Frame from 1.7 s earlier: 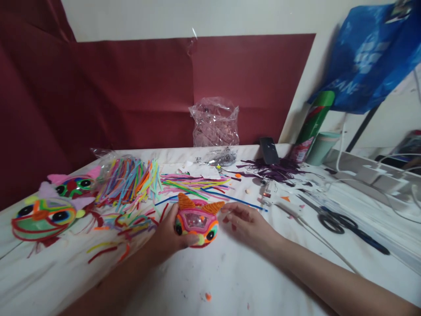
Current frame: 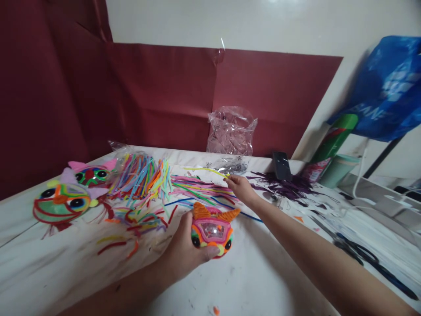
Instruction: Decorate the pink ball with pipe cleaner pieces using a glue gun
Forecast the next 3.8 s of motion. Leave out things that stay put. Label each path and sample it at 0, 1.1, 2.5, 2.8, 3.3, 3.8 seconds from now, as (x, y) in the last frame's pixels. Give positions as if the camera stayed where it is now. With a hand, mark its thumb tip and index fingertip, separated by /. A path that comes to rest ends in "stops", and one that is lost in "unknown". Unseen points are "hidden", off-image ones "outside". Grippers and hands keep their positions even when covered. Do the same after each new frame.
pink decorated ball with orange ears: (212, 230) (219, 243) (213, 229) (215, 230) (221, 240) (206, 221)
long yellow pipe cleaner: (207, 170) (204, 183) (216, 187) (216, 187) (216, 187) (212, 183)
mint green pipe cleaner: hidden hidden (236, 242) (237, 247) (238, 181) hidden
left hand: (215, 247)/(202, 217) (216, 268)/(210, 217) (217, 243)/(202, 218) (221, 247)/(201, 216) (220, 263)/(210, 217) (210, 233)/(198, 210)
right hand: (224, 179)/(225, 187) (221, 192)/(219, 193) (268, 258)/(275, 270) (266, 274)/(277, 289) (249, 199)/(251, 208) (228, 186)/(225, 188)

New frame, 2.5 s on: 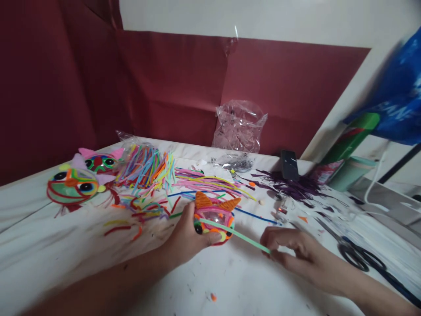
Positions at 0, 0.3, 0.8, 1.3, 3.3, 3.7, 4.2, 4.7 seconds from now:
pink decorated ball with orange ears: (214, 220) (216, 222) (221, 232) (208, 213) (207, 210) (208, 213) (209, 215) (211, 217)
long yellow pipe cleaner: (220, 181) (220, 181) (220, 181) (215, 176) hidden (230, 220) (228, 231) (230, 238)
mint green pipe cleaner: (237, 234) (238, 239) (243, 175) hidden hidden hidden hidden hidden
left hand: (217, 234)/(204, 210) (222, 238)/(203, 207) (219, 253)/(212, 209) (211, 224)/(201, 201) (210, 221)/(197, 200) (216, 226)/(199, 203) (214, 226)/(203, 202) (207, 210)/(204, 197)
right hand: (268, 251)/(275, 264) (265, 266)/(275, 281) (253, 194)/(254, 203) (232, 181)/(229, 183) unknown

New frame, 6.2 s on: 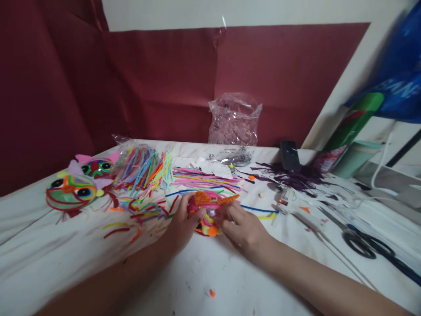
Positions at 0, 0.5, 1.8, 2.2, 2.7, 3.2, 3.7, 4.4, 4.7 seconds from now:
long yellow pipe cleaner: (245, 215) (243, 213) (242, 216) (242, 215) (241, 215) (260, 184) (243, 202) (217, 238) (227, 261)
left hand: (204, 208)/(201, 196) (209, 213)/(199, 195) (207, 208)/(201, 195) (206, 203)/(202, 194) (208, 207)/(202, 194) (208, 214)/(199, 195) (210, 215)/(199, 197) stops
right hand: (223, 224)/(218, 231) (222, 227)/(214, 228) (227, 218)/(234, 223) (227, 218)/(234, 223) (226, 218)/(235, 223) (254, 175)/(257, 186) (257, 202)/(259, 210) (224, 235)/(227, 244) (223, 227)/(220, 229)

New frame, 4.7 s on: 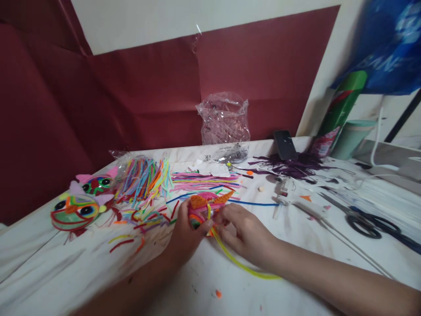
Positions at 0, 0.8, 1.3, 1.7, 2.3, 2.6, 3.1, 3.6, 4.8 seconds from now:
long yellow pipe cleaner: (234, 260) (258, 215) stops
left hand: (209, 219)/(197, 199) (200, 210)/(188, 194) (211, 233)/(213, 231) (210, 240)/(217, 242) (215, 251)/(211, 253) (217, 252)/(214, 254) (214, 245)/(213, 249) (199, 235)/(203, 243) (206, 228)/(195, 194)
right hand: (221, 226)/(218, 229) (248, 175)/(245, 166) (216, 232)/(220, 230) (215, 238)/(221, 239) (212, 245)/(218, 246) (213, 248)/(219, 249) (211, 248)/(218, 250) (209, 238)/(207, 241) (218, 244)/(215, 251)

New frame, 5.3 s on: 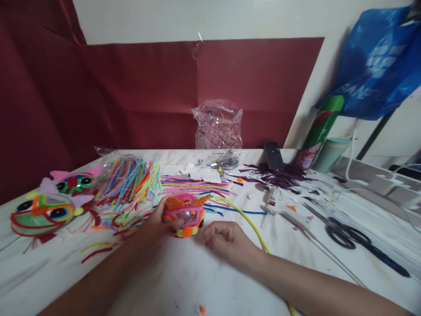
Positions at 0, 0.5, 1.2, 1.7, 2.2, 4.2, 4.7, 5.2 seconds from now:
white paper scrap: (205, 174) (205, 174) (205, 174) (205, 174) (205, 174) hidden (252, 168) (252, 168)
right hand: (204, 241)/(205, 247) (224, 181)/(224, 186) (220, 179)/(220, 175) (223, 183)/(224, 181) (219, 181)/(220, 176) unknown

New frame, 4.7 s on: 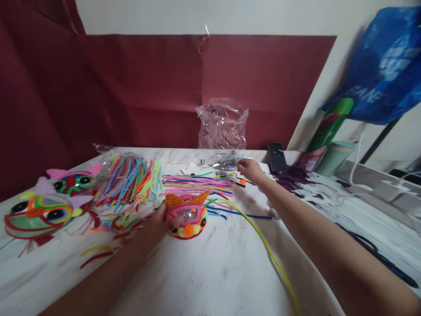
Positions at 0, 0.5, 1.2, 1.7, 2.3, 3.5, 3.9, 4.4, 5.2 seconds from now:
right hand: (235, 166)/(236, 166) (227, 182)/(227, 180) (221, 184)/(221, 181) (221, 178)/(222, 175) (226, 176)/(227, 173) unknown

